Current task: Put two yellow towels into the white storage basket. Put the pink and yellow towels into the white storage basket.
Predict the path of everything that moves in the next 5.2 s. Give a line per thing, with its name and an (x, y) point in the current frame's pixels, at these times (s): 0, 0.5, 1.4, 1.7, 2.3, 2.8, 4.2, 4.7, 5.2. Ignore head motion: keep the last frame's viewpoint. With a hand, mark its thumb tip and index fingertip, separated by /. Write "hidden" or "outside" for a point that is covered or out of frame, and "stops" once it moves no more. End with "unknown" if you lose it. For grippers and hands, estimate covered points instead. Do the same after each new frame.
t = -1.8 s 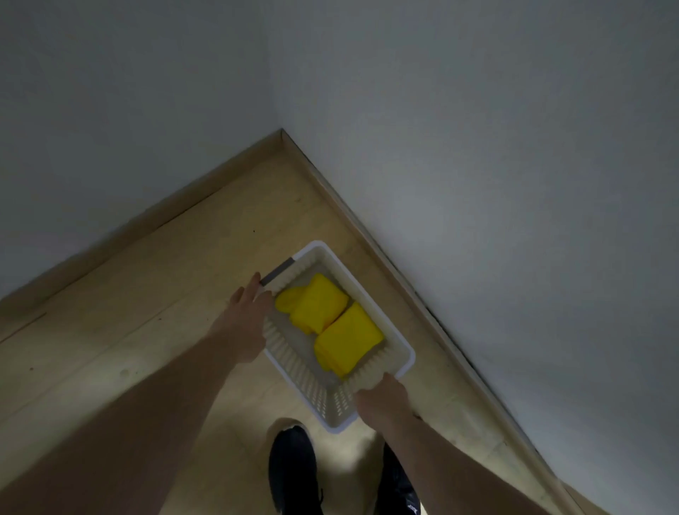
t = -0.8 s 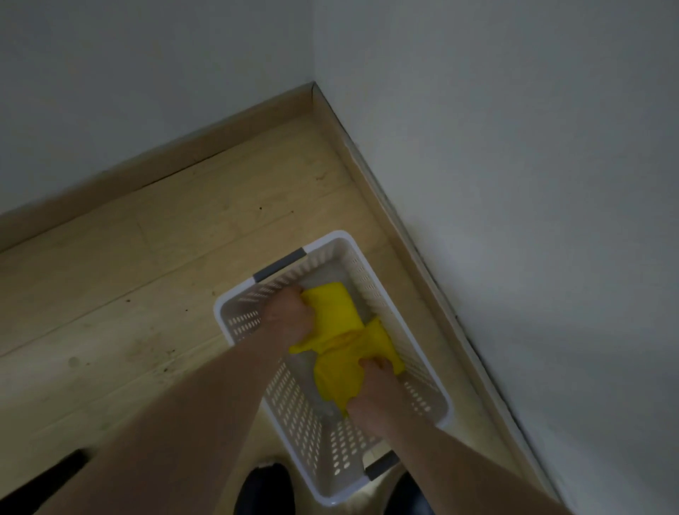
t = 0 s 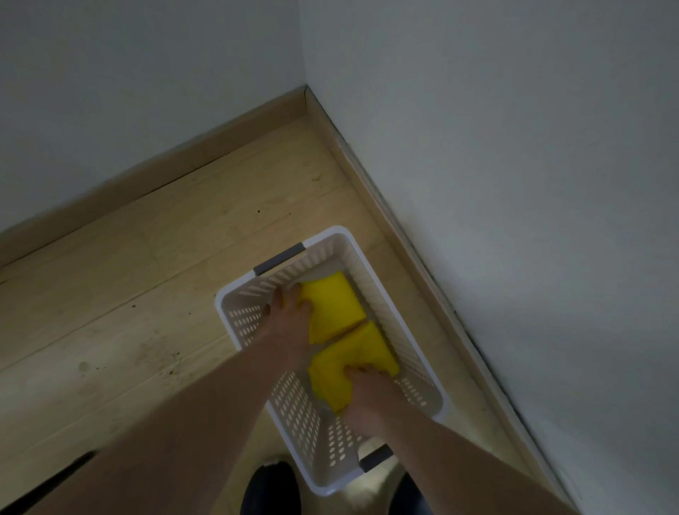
left hand: (307, 341)/(305, 304) (293, 320)/(295, 300) unknown
right hand: (343, 406)/(343, 377) (346, 396)/(351, 366) unknown

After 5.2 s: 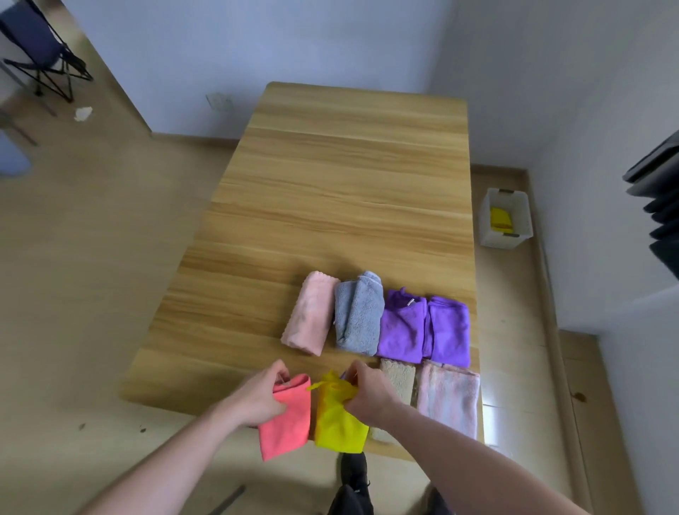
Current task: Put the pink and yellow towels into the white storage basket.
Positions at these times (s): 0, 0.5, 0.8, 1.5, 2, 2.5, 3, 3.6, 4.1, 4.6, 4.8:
coral pink towel: (286, 418) (387, 367) (554, 332) outside (621, 141) (615, 102) (591, 88) (546, 144) (525, 183) (512, 206) (511, 210)
yellow towel with a loop: (339, 416) (464, 381) (645, 365) outside outside (650, 134) (621, 123) (557, 165) (517, 207) (502, 221) (502, 224)
left hand: (281, 406)/(287, 385) (377, 341)/(371, 332) (542, 308)/(541, 298) (667, 209)/(661, 201) (602, 128)/(623, 119) (605, 91)/(620, 86) (592, 82)/(594, 82) (549, 140)/(551, 142) (536, 183)/(529, 186) (520, 207)/(514, 205) (520, 205)/(513, 204)
right hand: (352, 401)/(346, 382) (469, 368)/(482, 364) (648, 353)/(656, 347) outside outside (656, 130)/(651, 132) (626, 124)/(626, 122) (567, 165)/(567, 168) (528, 208)/(529, 211) (516, 223)/(516, 224) (514, 226)/(517, 226)

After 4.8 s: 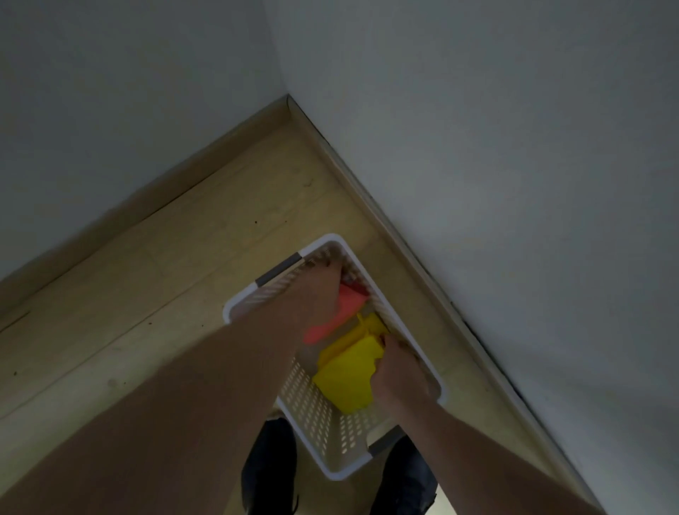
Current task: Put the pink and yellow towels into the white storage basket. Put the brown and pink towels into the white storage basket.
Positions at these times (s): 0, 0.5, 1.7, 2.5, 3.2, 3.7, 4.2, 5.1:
coral pink towel: (339, 311) (332, 290) (324, 299) stops
yellow towel with a loop: (349, 375) (367, 358) (362, 367) stops
left hand: (353, 281)/(335, 264) (324, 343)/(343, 298) unknown
right hand: (381, 362)/(386, 331) (358, 412)/(356, 358) unknown

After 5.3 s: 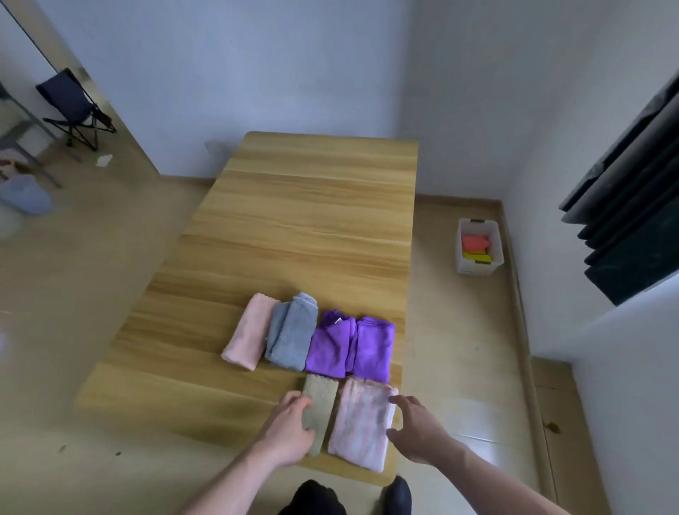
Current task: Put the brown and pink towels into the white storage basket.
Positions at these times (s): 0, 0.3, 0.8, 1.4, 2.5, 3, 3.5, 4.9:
light brown towel: (318, 412) (318, 412) (318, 412) (306, 422) (384, 336) (514, 323) (504, 265) (505, 131)
pale pink striped towel: (363, 423) (363, 423) (363, 423) (355, 445) (459, 356) (588, 357) (564, 287) (538, 177)
left hand: (307, 429)/(310, 402) (302, 412)/(310, 380) (313, 402)/(314, 366) (312, 409)/(311, 395) (385, 318)/(396, 294) (515, 307)/(516, 277) (497, 248)/(497, 228) (506, 130)/(504, 126)
right hand: (390, 428)/(390, 394) (375, 415)/(379, 382) (360, 405)/(378, 381) (369, 415)/(371, 402) (492, 351)/(505, 361) (649, 349)/(654, 355) (602, 265)/(614, 273) (557, 163)/(556, 166)

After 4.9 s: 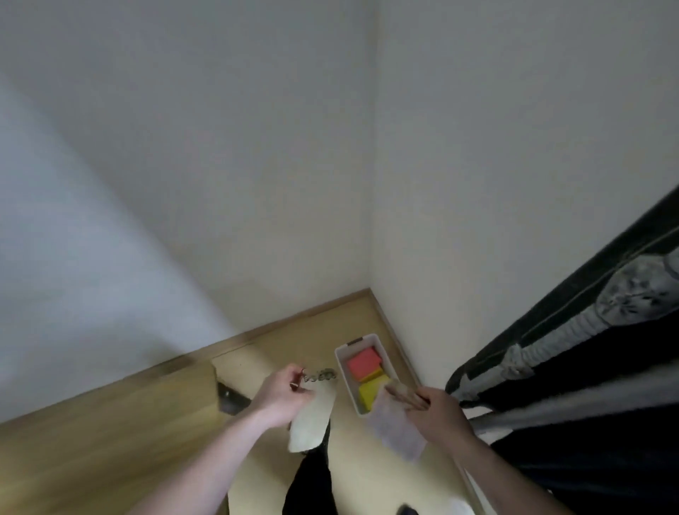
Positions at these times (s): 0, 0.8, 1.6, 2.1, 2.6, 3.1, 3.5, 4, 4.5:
light brown towel: (313, 411) (329, 336) (358, 353) (367, 359) (371, 357) (366, 358) stops
pale pink striped towel: (398, 423) (374, 361) (370, 375) (370, 381) (370, 379) (372, 386) stops
left hand: (315, 390)/(310, 371) (329, 326)/(335, 324) (363, 347)/(363, 345) (373, 356)/(369, 348) (362, 365)/(372, 352) (352, 377)/(366, 362) (350, 369)/(362, 360) (339, 349)/(353, 339) (310, 343)/(324, 322)
right hand: (414, 411)/(414, 416) (391, 367)/(391, 366) (384, 379)/(382, 376) (382, 383)/(380, 381) (373, 392)/(382, 373) (376, 407)/(377, 388) (375, 400)/(377, 385) (373, 366)/(377, 350) (354, 352)/(361, 329)

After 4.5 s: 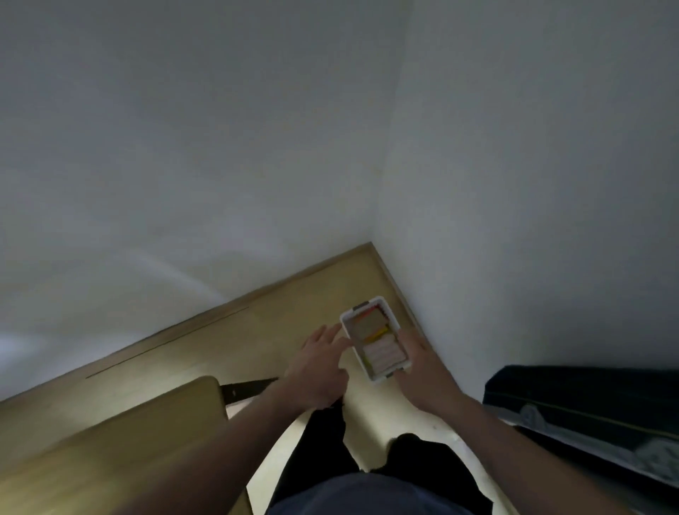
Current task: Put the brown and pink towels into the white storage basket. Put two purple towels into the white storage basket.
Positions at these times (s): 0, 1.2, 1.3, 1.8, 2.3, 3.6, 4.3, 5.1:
left hand: (342, 364)/(356, 332) outside outside outside unknown
right hand: (395, 367)/(398, 333) outside outside outside outside outside outside unknown

